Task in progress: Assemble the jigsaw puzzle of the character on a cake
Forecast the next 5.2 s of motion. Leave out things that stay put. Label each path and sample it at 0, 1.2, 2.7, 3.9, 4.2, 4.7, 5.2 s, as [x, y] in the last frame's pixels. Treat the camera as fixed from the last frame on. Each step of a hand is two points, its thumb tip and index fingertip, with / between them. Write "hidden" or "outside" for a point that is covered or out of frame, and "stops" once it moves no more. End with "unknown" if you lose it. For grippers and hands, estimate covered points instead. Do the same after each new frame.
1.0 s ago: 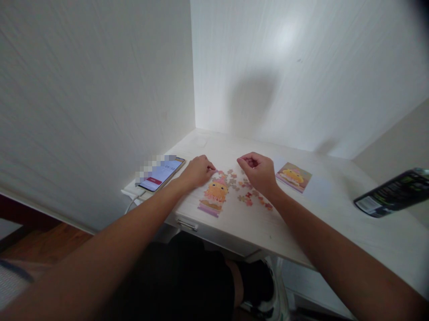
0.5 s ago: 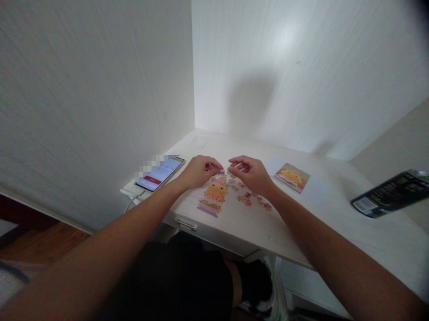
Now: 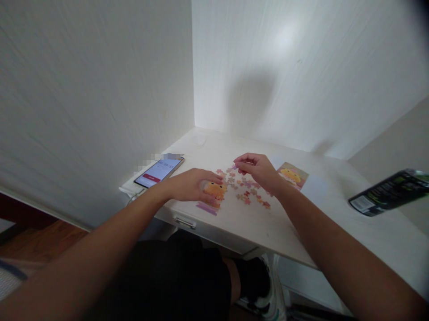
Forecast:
purple corner puzzle piece: [234, 165] [223, 209] [227, 213] stops
purple corner puzzle piece: hidden hidden [248, 184] [248, 183] [243, 181] [226, 180] [224, 182]
right hand: [234, 165]/[234, 165] [227, 210]/[232, 213] [246, 175]/[246, 177] [254, 187]/[247, 185] [251, 187]/[245, 186] [227, 183]/[227, 183] [225, 179]/[226, 179]

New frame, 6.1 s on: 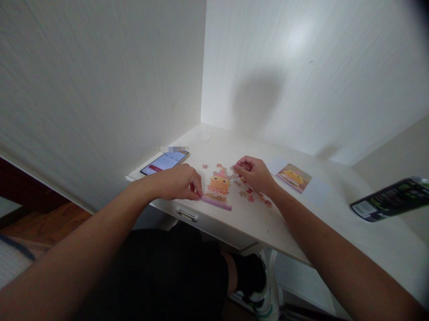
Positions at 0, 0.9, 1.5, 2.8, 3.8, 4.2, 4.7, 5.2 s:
left hand: [196, 198]/[201, 200] [201, 198]/[201, 201] [197, 169]/[206, 155] [220, 162]/[220, 156] [204, 170]/[209, 170] [205, 156]/[218, 148] [203, 157]/[216, 149] [203, 166]/[223, 158]
right hand: [235, 167]/[236, 170] [212, 202]/[207, 198] [276, 149]/[277, 161] [278, 150]/[279, 163] [278, 162]/[272, 159] [280, 159]/[283, 144] [278, 161]/[273, 149] [276, 162]/[268, 161]

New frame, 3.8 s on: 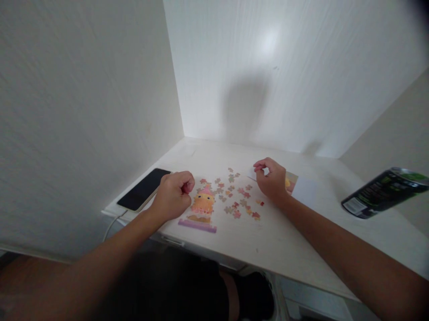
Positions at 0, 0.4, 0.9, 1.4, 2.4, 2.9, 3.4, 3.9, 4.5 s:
red and tan puzzle piece: [261, 203] [261, 203] [261, 203] [261, 203] [261, 203] [260, 203] [248, 193] [249, 188] [249, 188]
left hand: [181, 195]/[186, 194] [182, 178]/[194, 168] [181, 179]/[193, 169] [183, 188]/[202, 177] [188, 192]/[206, 182] [188, 190]/[205, 182] [189, 189]/[206, 184] [190, 189]/[205, 185] [240, 219]/[250, 213]
right hand: [261, 171]/[254, 168] [263, 167]/[264, 150] [261, 168]/[256, 156] [260, 171]/[253, 170] [258, 196]/[261, 196] [261, 206]/[259, 204] [248, 197]/[252, 197] [260, 173]/[253, 168] [259, 173]/[253, 172]

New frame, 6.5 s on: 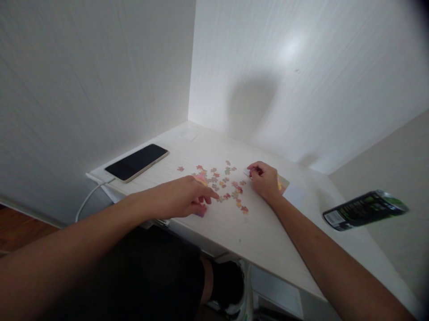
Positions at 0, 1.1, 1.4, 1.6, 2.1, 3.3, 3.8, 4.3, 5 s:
pink and tan edge puzzle piece: [219, 199] [201, 210] stops
pink edge puzzle piece: hidden hidden hidden [235, 183] [235, 183] [235, 183] [235, 183] [232, 181] [224, 176]
left hand: [204, 210]/[216, 204] [198, 213]/[196, 208] [201, 199]/[195, 200] [189, 161]/[178, 168] [186, 156]/[176, 164] [180, 149]/[178, 168] [178, 147]/[177, 169] [177, 147]/[182, 165] [211, 184]/[209, 174]
right hand: [254, 172]/[248, 171] [211, 218]/[198, 217] [216, 202]/[209, 200] [244, 170]/[251, 183] [257, 165]/[266, 177] [259, 160]/[259, 172] [236, 182]/[232, 177] [236, 184]/[230, 182] [224, 178]/[226, 171]

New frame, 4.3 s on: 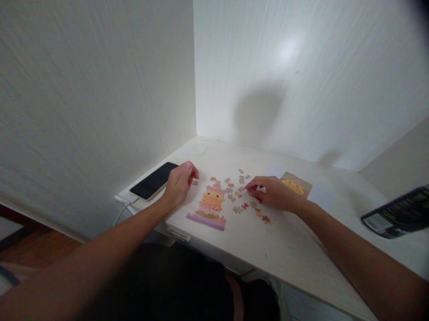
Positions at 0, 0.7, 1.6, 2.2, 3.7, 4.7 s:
pink edge puzzle piece: [249, 190] [239, 186] [235, 189] [193, 209] stops
left hand: [192, 163]/[197, 179] [228, 195]/[224, 185] [232, 192]/[236, 190] [196, 211]/[195, 218] [183, 178]/[192, 173] [192, 184]/[201, 181]
right hand: [253, 192]/[247, 191] [240, 188]/[241, 180] [238, 190]/[240, 188] [229, 218]/[221, 212] [263, 171]/[269, 175] [268, 180]/[266, 175]

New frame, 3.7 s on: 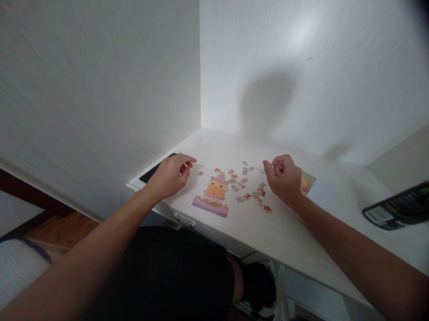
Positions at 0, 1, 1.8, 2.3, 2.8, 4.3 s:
left hand: [189, 168]/[197, 163] [197, 174]/[205, 172] [202, 171]/[201, 171] [218, 185]/[220, 182] [230, 201]/[229, 189] [229, 203]/[231, 184]
right hand: [266, 163]/[272, 167] [271, 172]/[269, 167] [264, 172]/[261, 170] stops

